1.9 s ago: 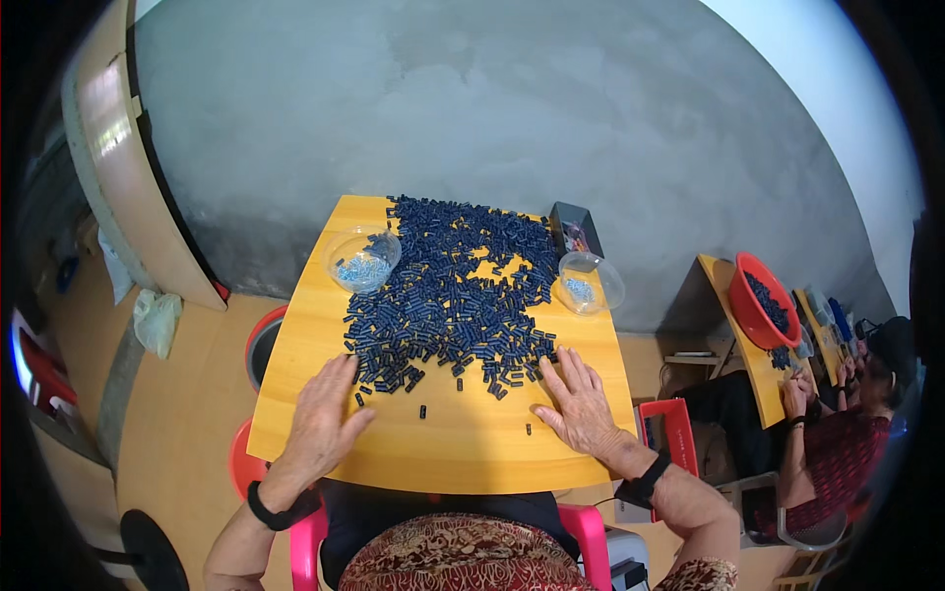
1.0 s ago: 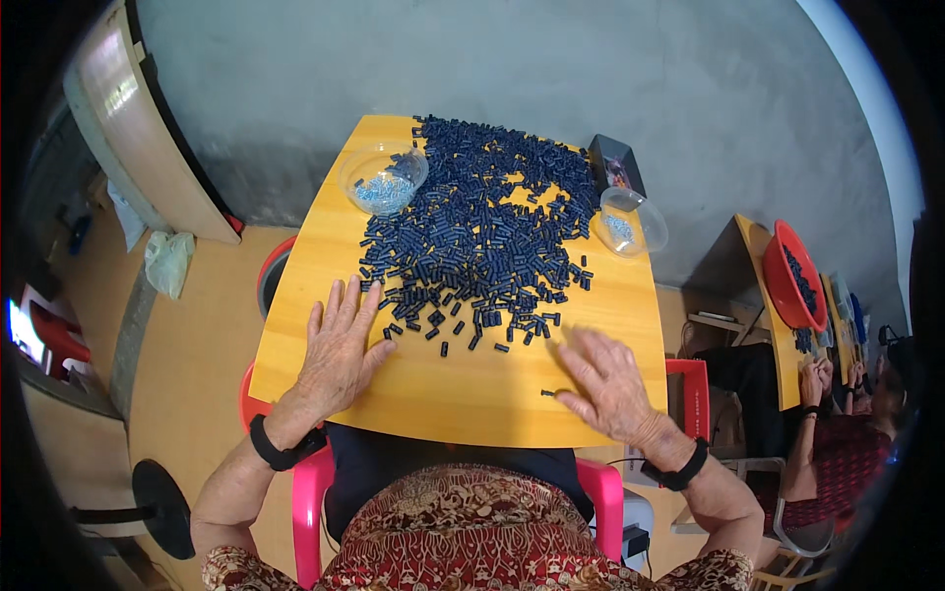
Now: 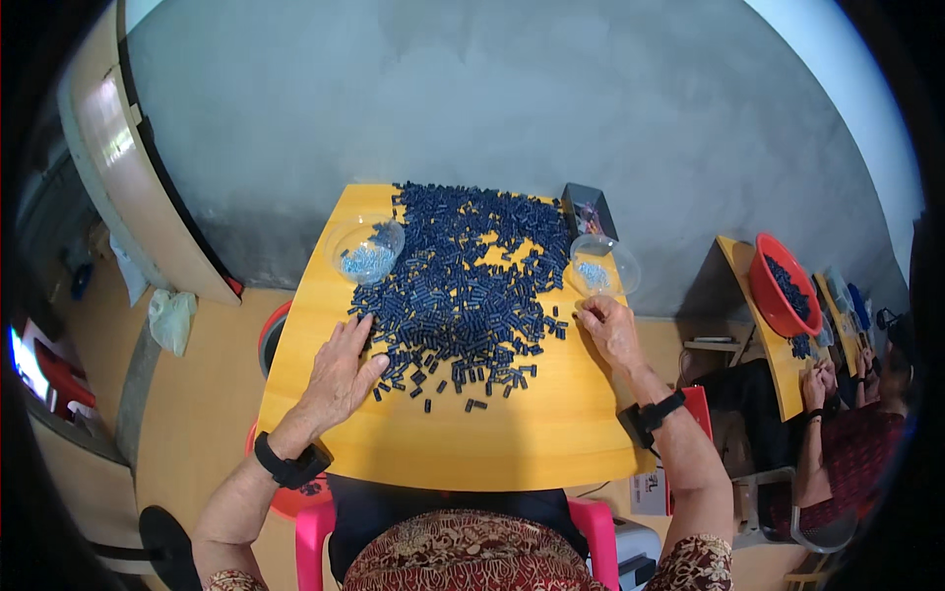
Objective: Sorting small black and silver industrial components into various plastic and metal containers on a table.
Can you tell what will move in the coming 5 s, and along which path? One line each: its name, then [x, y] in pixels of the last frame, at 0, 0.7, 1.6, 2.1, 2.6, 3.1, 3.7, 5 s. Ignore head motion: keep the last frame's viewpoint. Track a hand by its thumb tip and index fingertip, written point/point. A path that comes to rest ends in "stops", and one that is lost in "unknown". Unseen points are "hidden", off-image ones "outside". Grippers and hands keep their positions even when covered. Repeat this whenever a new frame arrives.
clear plastic bowl of silver-blue parts: [366, 250] [366, 250] [366, 250] [366, 250] [366, 250] [366, 250] [366, 250] [438, 285]
left hand: [385, 358]/[363, 316] [422, 380]/[405, 328] [395, 349]/[368, 300] [374, 355]/[356, 303] [390, 350]/[371, 301] [402, 372]/[395, 326] [425, 410]/[431, 389] [390, 298]/[384, 263]
right hand: [581, 314]/[585, 310] [485, 387]/[486, 334] [504, 414]/[491, 354] [473, 481]/[437, 424] [560, 336]/[555, 319] [573, 362]/[567, 347] [539, 357]/[538, 351] [493, 335]/[481, 305]

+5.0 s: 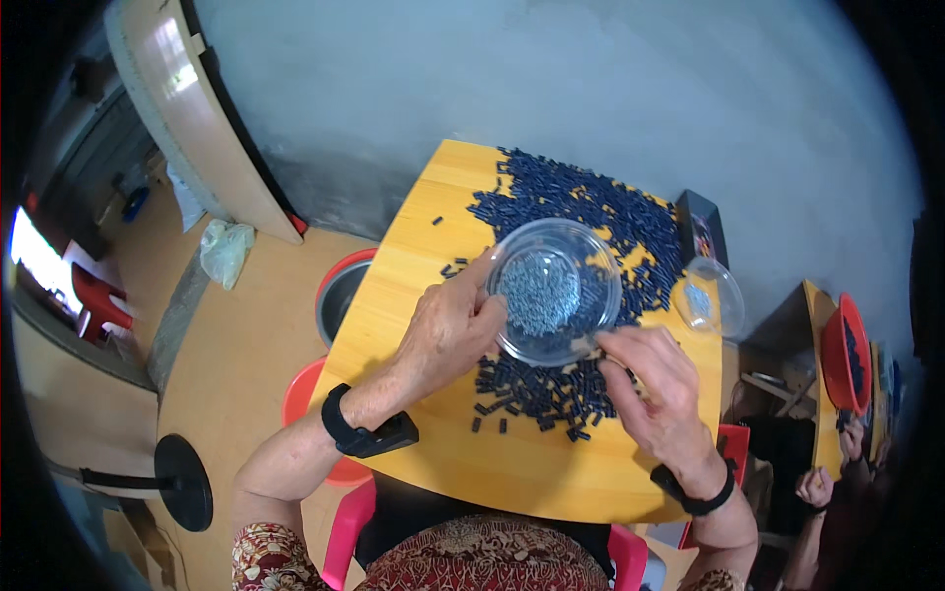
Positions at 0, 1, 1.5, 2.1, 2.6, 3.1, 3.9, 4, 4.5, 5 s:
clear plastic bowl of silver-blue parts: [551, 291] [609, 443] [606, 446] [603, 432] [589, 404] [415, 275] [387, 244] [388, 244] [397, 243] [397, 243]
left hand: [498, 302]/[492, 253] [567, 437]/[592, 405] [567, 442]/[592, 400] [565, 432]/[581, 393] [544, 411]/[549, 371] [366, 300]/[373, 268] [364, 259]/[370, 258] [364, 257]/[371, 257] [349, 258]/[358, 267] [249, 281]/[253, 283]
right hand: [608, 371]/[609, 340] [585, 456]/[578, 439] [591, 453]/[580, 437] [634, 399]/[624, 383] [708, 362]/[684, 389] [567, 408]/[562, 421] [628, 358]/[615, 374] [629, 359]/[616, 375] [686, 349]/[670, 362] [672, 339]/[656, 350]

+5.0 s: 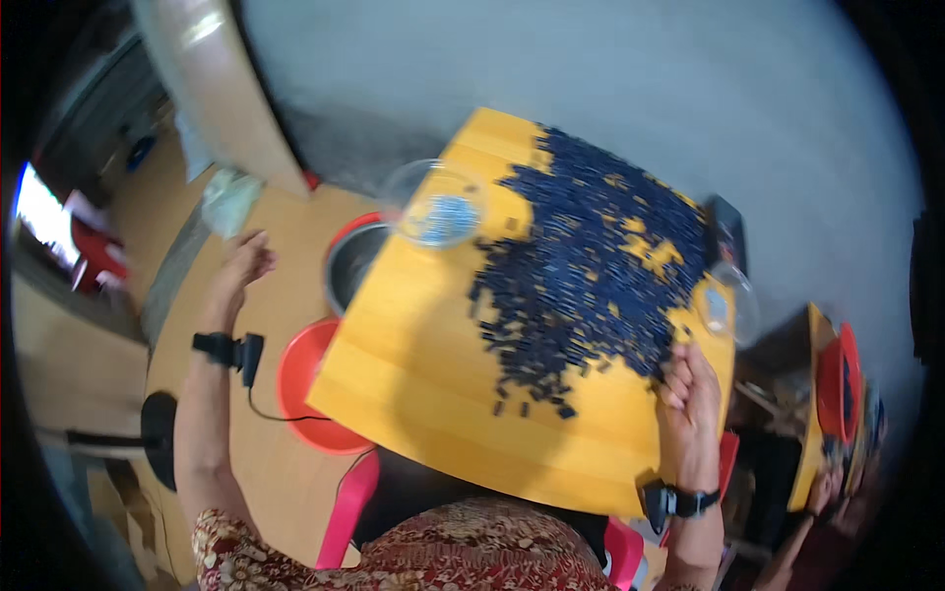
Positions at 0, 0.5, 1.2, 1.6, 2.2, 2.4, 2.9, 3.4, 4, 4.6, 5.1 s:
stainless steel basin: [354, 266] [380, 271] [396, 279] [388, 277] [304, 249] [275, 253] [317, 252] [342, 239] [316, 214] [305, 203] [193, 321]
left hand: [262, 231]/[266, 233] [339, 278]/[337, 280] [360, 307]/[331, 294] [352, 296]/[335, 289] [280, 287]/[261, 281] [258, 290]/[240, 285] [289, 279]/[274, 272] [320, 268]/[319, 260] [265, 238]/[261, 228] [229, 239]/[222, 226] [111, 390]/[113, 375]
right hand: [697, 343]/[680, 351] [586, 199]/[571, 226] [453, 219]/[451, 194] [477, 225]/[471, 208] [570, 255]/[570, 247] [601, 263]/[601, 259] [616, 289]/[615, 287] [643, 312]/[642, 309] [683, 346]/[681, 339] [705, 383]/[702, 379] [568, 481]/[568, 448]

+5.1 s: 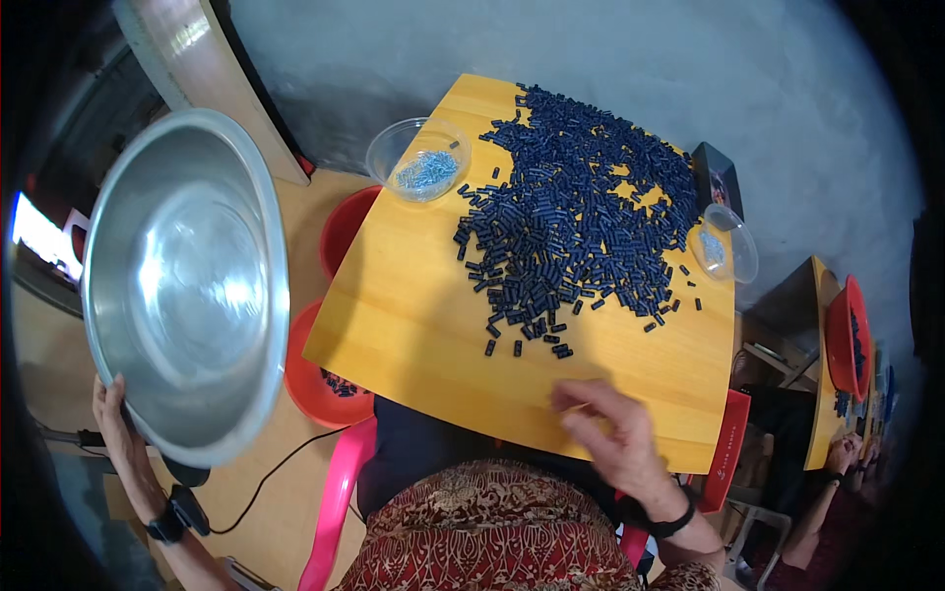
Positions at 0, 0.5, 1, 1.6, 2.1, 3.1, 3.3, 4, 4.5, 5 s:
stainless steel basin: [187, 287] [306, 445] [296, 420] [341, 520] [346, 531] [445, 511] [453, 506] [497, 474] [488, 476] [488, 476]
left hand: [114, 374]/[116, 361] [160, 464]/[156, 439] [150, 440]/[152, 411] [220, 521]/[209, 459] [209, 488]/[216, 475] [362, 526]/[369, 497] [377, 536]/[389, 522] [405, 469]/[402, 442] [464, 379]/[467, 309] [505, 364]/[501, 288]
right hand: [565, 423]/[563, 387] [429, 427]/[447, 343] [423, 445]/[424, 373] [470, 492]/[446, 427] [473, 491]/[448, 460] [524, 349]/[528, 283] [515, 378]/[513, 311] [673, 307]/[659, 279] [560, 364]/[578, 294] [560, 366]/[579, 293]

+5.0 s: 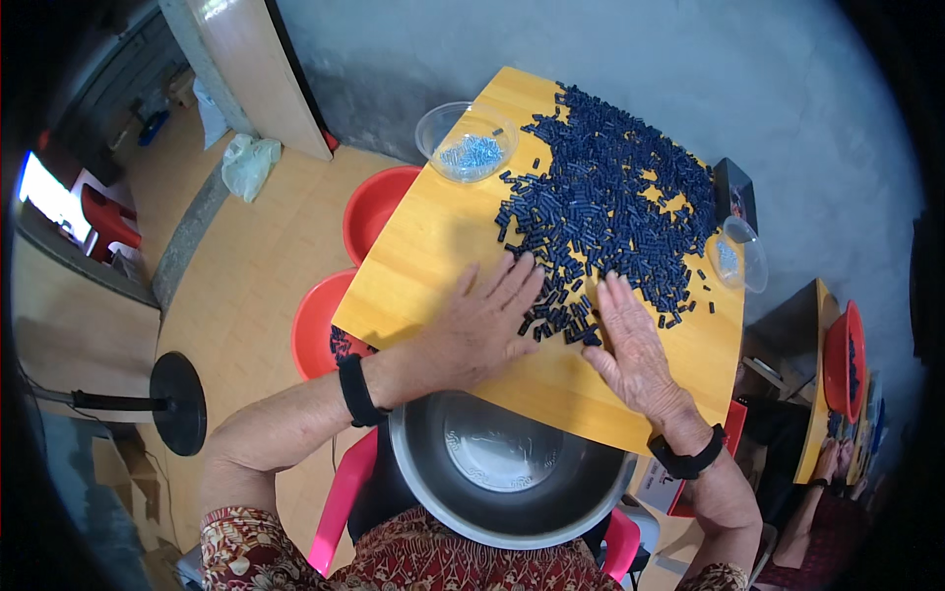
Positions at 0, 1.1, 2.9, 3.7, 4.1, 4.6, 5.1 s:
bunch of black components: [563, 315] [529, 398] hidden hidden hidden hidden hidden
left hand: [533, 346]/[534, 273] [512, 431]/[533, 353] [507, 283]/[503, 225] [515, 281]/[512, 232] unknown
right hand: [583, 352]/[606, 285] [531, 429]/[547, 356] [625, 372]/[649, 319] [617, 332]/[618, 326] [620, 335]/[623, 323] [596, 333]/[599, 326] [600, 327]/[601, 317]

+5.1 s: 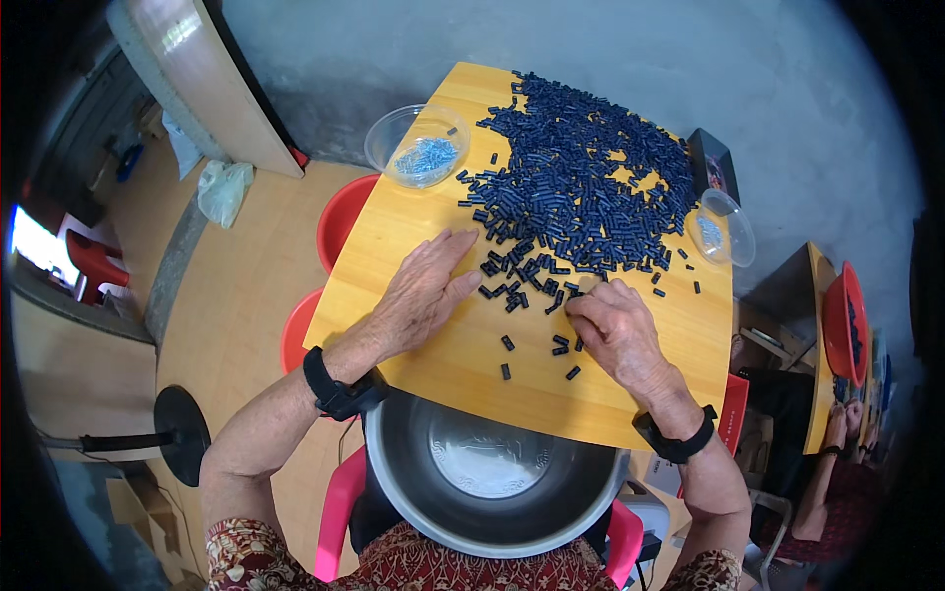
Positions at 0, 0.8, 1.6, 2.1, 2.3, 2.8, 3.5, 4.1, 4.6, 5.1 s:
left hand: [473, 279]/[470, 235] [474, 276]/[472, 236] [510, 345]/[513, 277] [492, 299]/[484, 241] [489, 292]/[480, 238] [508, 320]/[511, 300] [519, 316]/[520, 305] [502, 261]/[499, 250] [473, 272]/[475, 258] [480, 284]/[480, 242]
right hand: [578, 321]/[577, 312] [677, 250]/[680, 243] [560, 370]/[577, 299] [558, 314]/[557, 307] [578, 296]/[576, 294] [688, 243]/[689, 236] [673, 288]/[674, 279] [654, 323]/[656, 306] [602, 303]/[603, 293] [672, 261]/[675, 252]

